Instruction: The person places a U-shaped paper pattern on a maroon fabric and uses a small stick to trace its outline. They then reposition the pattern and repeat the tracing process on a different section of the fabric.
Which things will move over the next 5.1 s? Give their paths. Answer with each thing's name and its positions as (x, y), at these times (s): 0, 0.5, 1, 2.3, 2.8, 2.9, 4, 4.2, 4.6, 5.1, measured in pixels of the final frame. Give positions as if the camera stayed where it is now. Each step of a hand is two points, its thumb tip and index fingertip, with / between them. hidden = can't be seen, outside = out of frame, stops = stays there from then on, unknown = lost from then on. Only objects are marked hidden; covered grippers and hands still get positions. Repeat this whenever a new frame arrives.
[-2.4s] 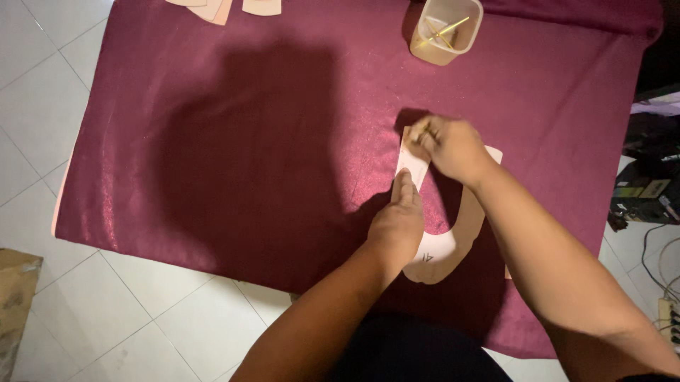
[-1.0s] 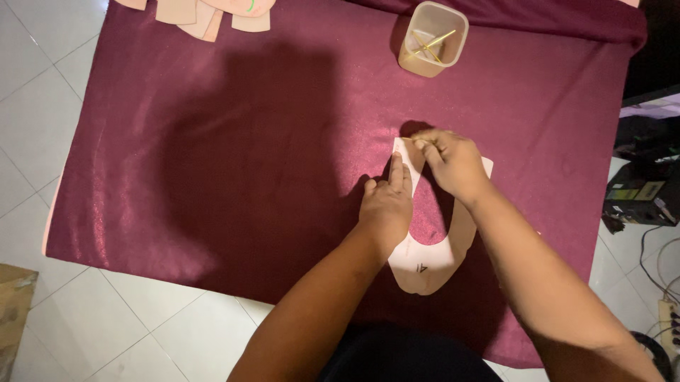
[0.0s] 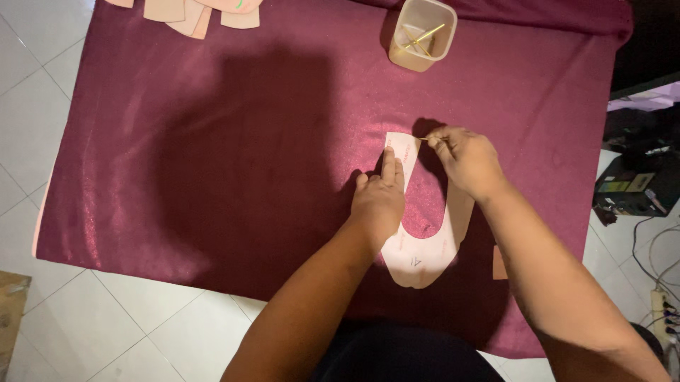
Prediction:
thin gold tracing stick: (427, 139) (407, 197) (429, 145) (415, 236) (428, 245) (418, 239) (455, 236) (464, 226) (453, 244) (426, 254)
left hand: (383, 203)/(393, 159) (386, 238)/(396, 160) (388, 239)/(398, 161) (390, 239)/(396, 162) (390, 240)/(397, 162) (391, 241)/(397, 162) stops
right hand: (432, 142)/(434, 136) (409, 205)/(409, 197) (431, 146)/(432, 144) (425, 245)/(419, 233) (433, 250)/(428, 241) (427, 246)/(420, 237) (461, 241)/(457, 238) (467, 231)/(464, 225) (454, 246)/(453, 243) (433, 260)/(426, 252)

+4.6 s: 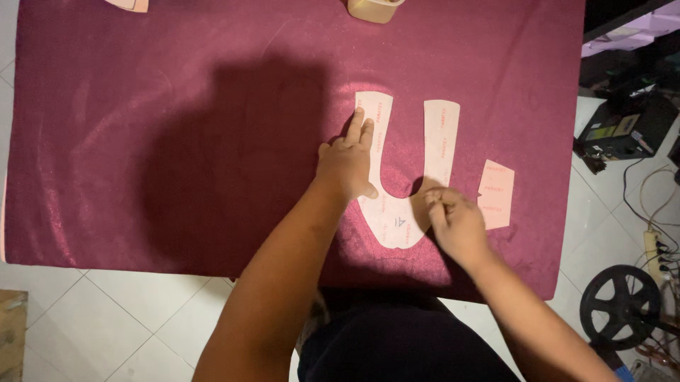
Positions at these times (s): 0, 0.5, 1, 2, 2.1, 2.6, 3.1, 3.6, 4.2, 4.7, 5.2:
thin gold tracing stick: (429, 196) (401, 208) (403, 200) (387, 172) (389, 191) (386, 183) (436, 133) (436, 111) (437, 92) (438, 93) (441, 99)
left hand: (370, 203)/(368, 121) (370, 202)/(367, 120) (369, 203)/(366, 119) (366, 201)/(363, 119) (366, 199)/(363, 118) (367, 201)/(365, 119) (365, 166)/(362, 128) (391, 144)/(383, 112) (387, 172)/(429, 127) (384, 178)/(427, 127) (379, 176)/(428, 132)
right hand: (430, 198)/(429, 195) (408, 213)/(401, 206) (412, 208)/(405, 200) (388, 178)/(391, 176) (395, 195)/(390, 187) (394, 190)/(390, 188) (440, 136)/(439, 133) (440, 113)/(438, 110) (444, 91)/(441, 90) (441, 92)/(440, 88) (446, 99)/(442, 94)

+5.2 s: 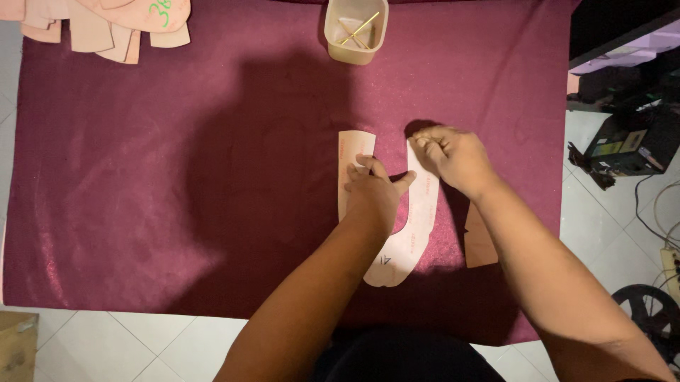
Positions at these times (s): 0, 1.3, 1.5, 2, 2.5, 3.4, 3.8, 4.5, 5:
thin gold tracing stick: (421, 141) (448, 168) (450, 147) (441, 214) (449, 170) (438, 245) (431, 259) (414, 287) (410, 290)
left hand: (361, 218)/(410, 173) (367, 212)/(409, 169) (367, 216)/(411, 170) (377, 204)/(411, 174) (370, 220)/(412, 178) (373, 243)/(411, 181) (373, 241)/(408, 182) (379, 241)/(395, 175) (387, 246)/(396, 173)
right hand: (425, 143)/(422, 136) (448, 172)/(449, 172) (454, 151)/(453, 148) (443, 218)/(442, 213) (451, 174)/(450, 172) (441, 249)/(440, 245) (436, 264)/(433, 259) (420, 289)/(421, 281) (416, 294)/(415, 289)

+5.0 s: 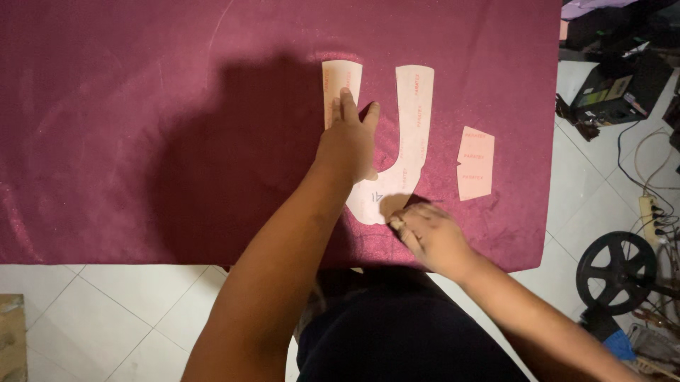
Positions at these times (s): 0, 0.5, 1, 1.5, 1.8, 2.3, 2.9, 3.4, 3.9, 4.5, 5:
thin gold tracing stick: (393, 222) (394, 224) (398, 225) (380, 220) (381, 219) (382, 218) (412, 220) (368, 185) (367, 188) (398, 229) (487, 180)
left hand: (369, 179)/(376, 100) (374, 178)/(378, 103) (375, 180)/(374, 103) (378, 174)/(369, 134) (378, 175)/(370, 132) (380, 175)/(370, 133) (380, 175)/(370, 135) (361, 153)/(366, 128) (363, 154)/(367, 125) (373, 189)/(370, 127) (372, 185)/(354, 126)
right hand: (399, 225)/(399, 220) (402, 233)/(397, 225) (403, 230)/(397, 224) (390, 223)/(382, 217) (387, 224)/(381, 216) (387, 223)/(382, 218) (422, 227)/(419, 222) (374, 190)/(370, 184) (374, 193)/(370, 188) (404, 231)/(397, 226) (490, 178)/(481, 175)

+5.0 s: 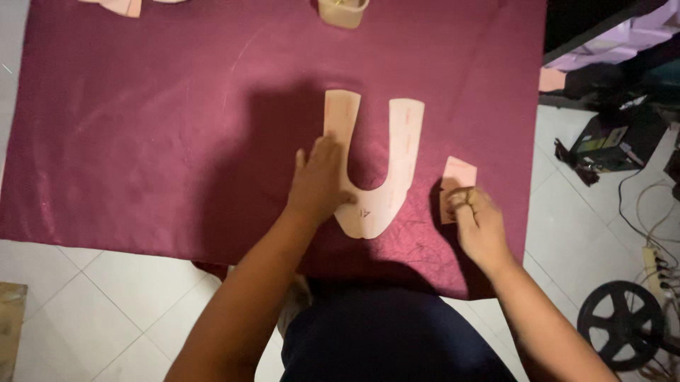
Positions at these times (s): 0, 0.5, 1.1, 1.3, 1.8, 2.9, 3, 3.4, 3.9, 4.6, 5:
U-shaped paper pattern: (369, 207) (391, 215) (364, 212) (319, 203) (229, 136) (401, 70) (400, 69) (400, 74) (394, 74) (398, 73) (402, 72)
small notched paper pattern piece: (458, 183) (453, 186) (446, 193) (445, 200) (323, 206) (292, 189) (292, 191) stops
thin gold tracing stick: (457, 204) (463, 183) (459, 196) (465, 202) (377, 195) (457, 160) (456, 158) (455, 165) (455, 165) (460, 163) (459, 163)
left hand: (350, 200)/(336, 144) (371, 211)/(329, 178) (339, 183)/(319, 162) (297, 186)/(299, 179) (209, 177)/(210, 171) (342, 192)/(337, 161) (345, 187)/(340, 158) (345, 187)/(342, 161) (337, 183)/(340, 166) stops
right hand: (459, 202)/(452, 199) (440, 201)/(483, 158) (437, 217)/(476, 183) (436, 224)/(473, 197) (355, 210)/(359, 209) (440, 156)/(444, 151) (440, 155)/(446, 151) (435, 165)/(445, 161) stops

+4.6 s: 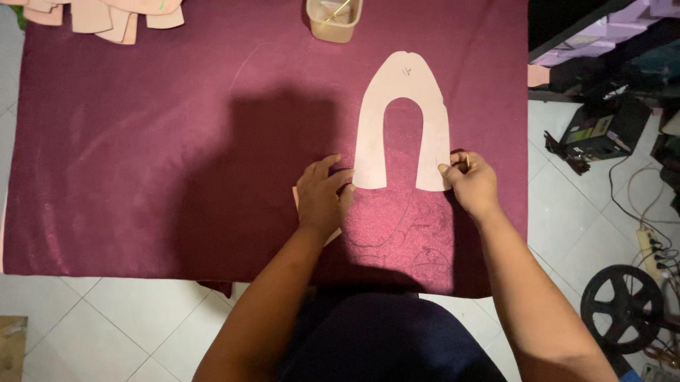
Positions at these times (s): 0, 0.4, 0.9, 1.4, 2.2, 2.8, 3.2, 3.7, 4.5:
left hand: (352, 190)/(351, 176) (351, 187)/(350, 172) (351, 189)/(351, 173) (350, 189)/(351, 174) (351, 187)/(350, 173) (346, 186)/(350, 174) (338, 184)/(349, 173) (339, 190)/(348, 172) (348, 189)/(350, 172)

